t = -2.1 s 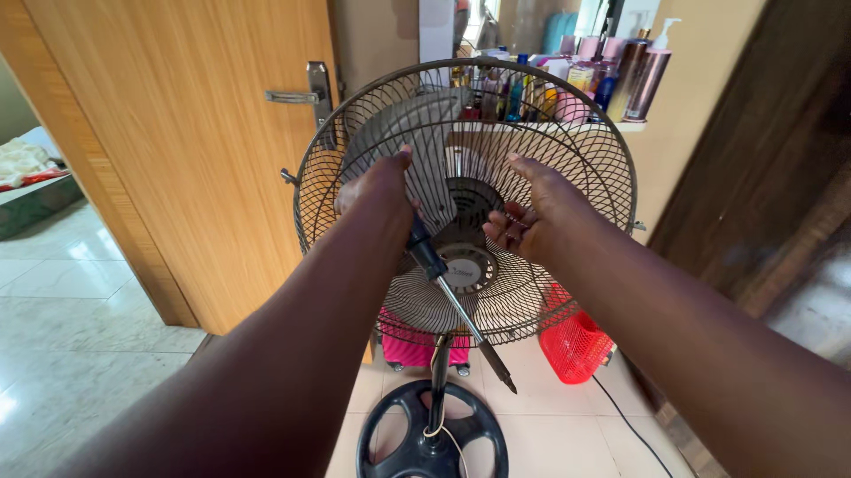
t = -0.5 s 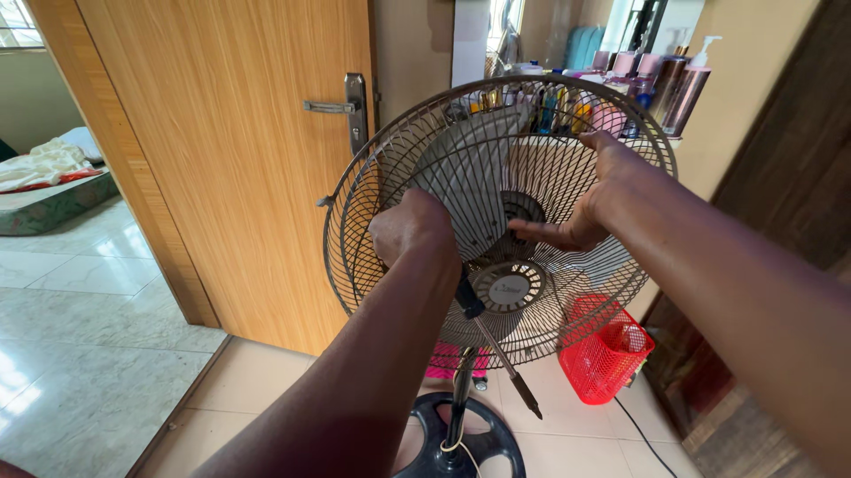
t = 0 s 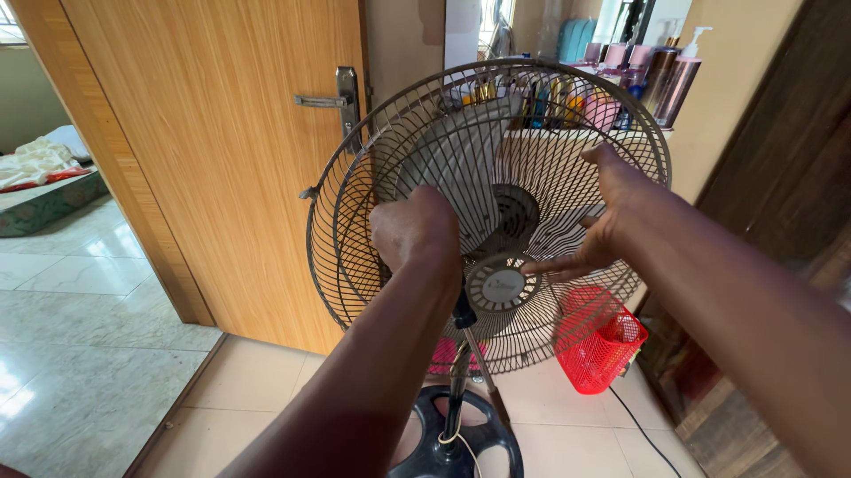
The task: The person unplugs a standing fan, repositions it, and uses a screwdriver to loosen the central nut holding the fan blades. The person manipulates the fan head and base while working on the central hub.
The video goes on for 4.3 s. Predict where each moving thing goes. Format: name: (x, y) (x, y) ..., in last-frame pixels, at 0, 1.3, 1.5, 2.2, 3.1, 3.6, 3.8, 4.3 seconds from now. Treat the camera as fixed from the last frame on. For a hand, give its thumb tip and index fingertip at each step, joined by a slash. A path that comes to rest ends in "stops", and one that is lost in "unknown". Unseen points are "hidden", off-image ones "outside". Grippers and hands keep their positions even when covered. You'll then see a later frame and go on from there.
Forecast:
round wire front fan grille: (499, 228) (520, 227) (529, 226) (520, 290) outside outside outside outside
black and orange screwdriver: (472, 339) (489, 348) (494, 363) (464, 450) outside outside outside outside
left hand: (420, 203)/(421, 216) (444, 196)/(466, 219) (450, 215)/(468, 234) (436, 309)/(438, 310) outside outside outside outside
right hand: (588, 150)/(585, 223) (613, 170)/(617, 189) (623, 184)/(631, 210) (581, 302)/(572, 295) outside outside outside outside

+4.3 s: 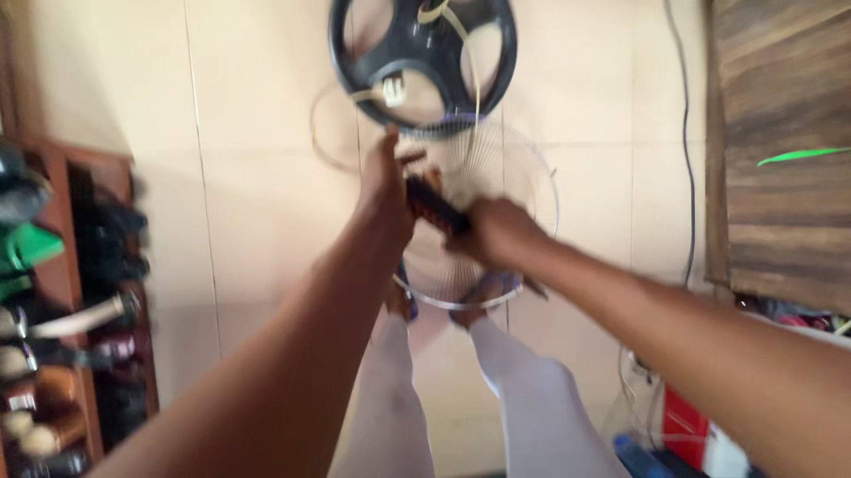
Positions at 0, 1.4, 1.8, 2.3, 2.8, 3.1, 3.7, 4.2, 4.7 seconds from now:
black and orange screwdriver: (459, 226) outside hidden hidden hidden hidden hidden hidden hidden
standing fan with grey blades: (423, 40) (423, 40) (423, 40) (423, 40) outside outside outside outside outside
left hand: (388, 139)/(422, 159) (667, 2)/(651, 16) outside unknown
right hand: (451, 257)/(468, 250) outside unknown

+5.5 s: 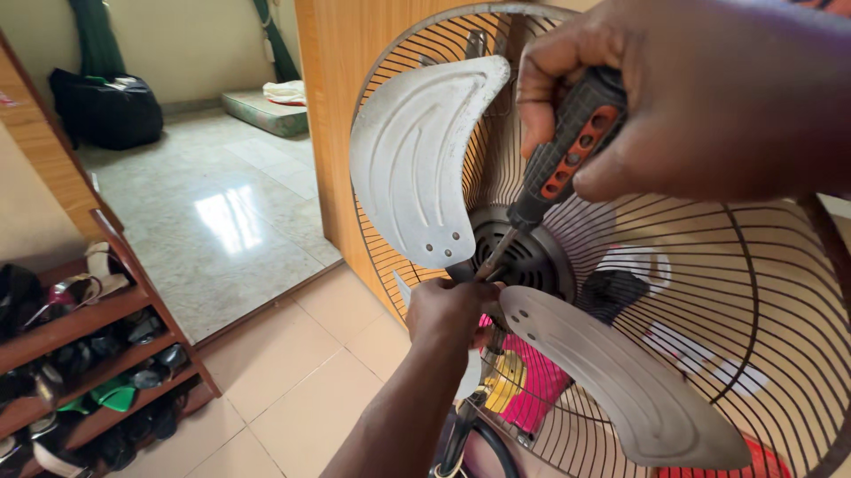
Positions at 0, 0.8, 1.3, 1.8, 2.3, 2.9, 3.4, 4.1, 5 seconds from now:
black and orange screwdriver: (539, 193) (542, 205) (573, 243) (572, 265) (564, 259) (535, 278) (555, 239) (558, 244) (573, 218)
left hand: (499, 286)/(485, 296) (487, 294)/(487, 286) (495, 301)/(489, 289) (494, 306)/(488, 296) (495, 310)/(484, 299) (488, 305)/(483, 295) (488, 304)/(484, 298) (490, 301)/(487, 296) (495, 298)/(491, 293)
right hand: (600, 196)/(575, 148) (599, 203)/(571, 169) (627, 263)/(593, 218) (585, 287)/(643, 264) (598, 285)/(596, 244) (533, 252)/(616, 240) (566, 260)/(585, 213) (542, 218)/(558, 180) (590, 237)/(553, 166)

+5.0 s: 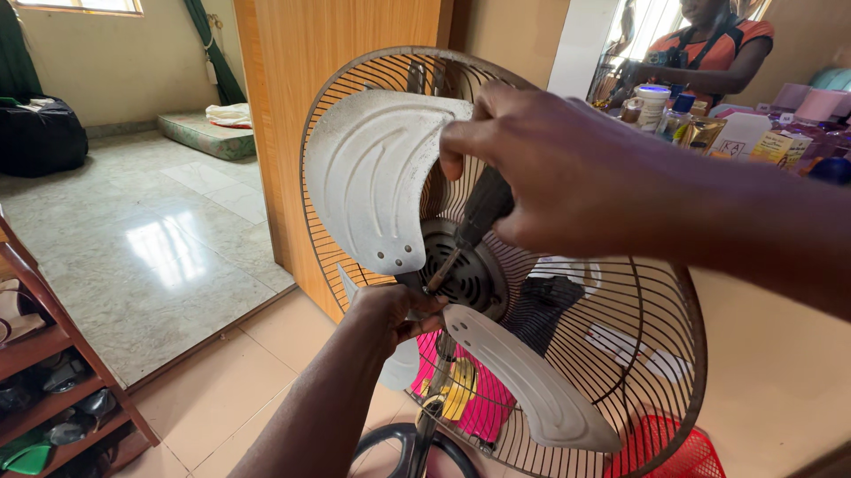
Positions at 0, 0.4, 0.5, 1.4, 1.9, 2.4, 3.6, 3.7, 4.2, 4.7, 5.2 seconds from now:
black and orange screwdriver: (476, 219) (473, 232) (471, 233) (468, 220) (469, 211) (472, 223) (457, 204) (453, 202) (462, 212) (457, 211) (464, 215)
left hand: (438, 304)/(435, 300) (440, 305)/(436, 300) (439, 305)/(437, 299) (435, 306)/(437, 298) (436, 306)/(437, 301) (432, 300)/(434, 298) (429, 298)/(431, 297) (428, 299)/(431, 297) (431, 296)/(432, 297) (436, 297)/(419, 307) (431, 295)/(411, 300)
right hand: (491, 235)/(456, 176) (464, 209)/(487, 191) (471, 218)/(484, 189) (476, 204)/(478, 165) (497, 195)/(450, 178) (462, 187)/(471, 185) (471, 191)/(467, 160) (479, 187)/(460, 158) (444, 176)/(490, 167) (459, 197)/(470, 174) (460, 185)/(481, 172)

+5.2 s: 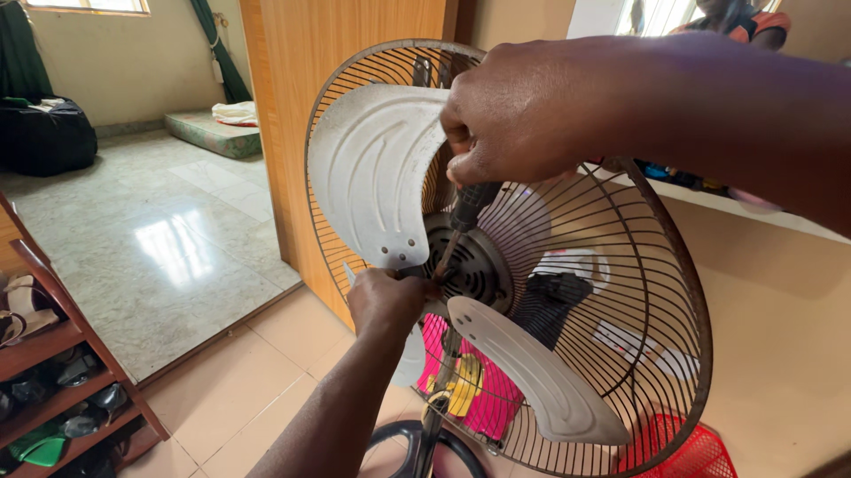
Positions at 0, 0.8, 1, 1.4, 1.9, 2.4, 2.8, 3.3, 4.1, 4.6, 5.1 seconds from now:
black and orange screwdriver: (467, 210) (455, 206) (459, 205) (455, 194) (452, 201) (452, 191) (454, 194) (446, 190) (465, 218) (475, 212) (494, 251)
left hand: (435, 291)/(414, 295) (436, 293)/(415, 295) (435, 292)/(418, 292) (436, 295)/(415, 291) (436, 293)/(415, 290) (436, 294)/(417, 285) (439, 295)/(414, 291) (431, 286)/(374, 283) (427, 294)/(421, 297) (427, 292)/(420, 299) (424, 294)/(416, 290)
right hand: (463, 180)/(483, 167) (455, 173)/(434, 145) (462, 170)/(453, 156) (474, 168)/(443, 146) (441, 168)/(445, 151) (483, 168)/(438, 141) (429, 173)/(441, 143) (472, 176)/(432, 140) (463, 195)/(493, 161) (502, 217)/(484, 175) (537, 275)/(504, 220)

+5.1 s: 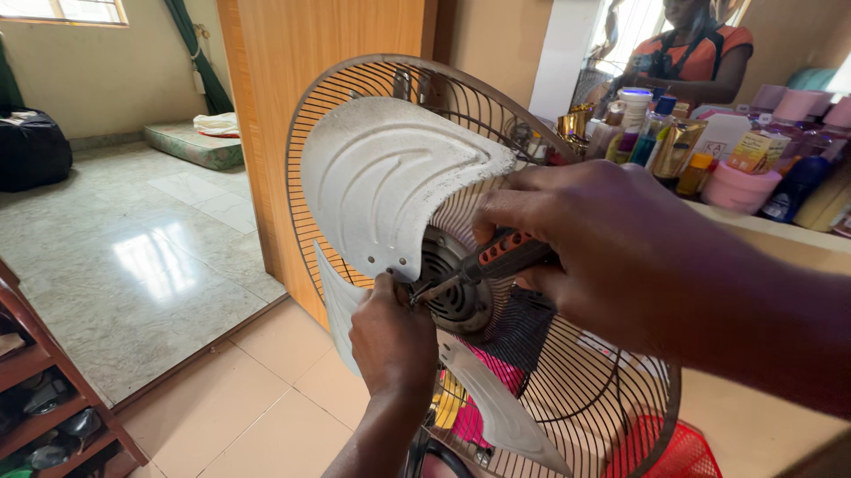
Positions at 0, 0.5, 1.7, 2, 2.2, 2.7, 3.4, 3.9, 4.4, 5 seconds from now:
black and orange screwdriver: (479, 266) (490, 268) (488, 273) (482, 260) (484, 262) (484, 257) (475, 259) (468, 255) (464, 258) (459, 256)
left hand: (410, 308)/(402, 303) (417, 300)/(413, 291) (417, 310)/(420, 311) (416, 309)/(419, 309) (417, 310)/(417, 309) (416, 313)/(420, 314) (425, 314)/(422, 303) (418, 312)/(407, 322) (421, 309)/(405, 319) (420, 304)/(394, 319)
right hand: (523, 289)/(488, 234) (533, 292)/(499, 247) (498, 301)/(517, 250) (504, 283)/(496, 225) (531, 280)/(499, 236) (502, 285)/(494, 210) (517, 277)/(489, 246) (503, 270)/(471, 211) (468, 276)/(465, 229) (471, 273)/(462, 217)

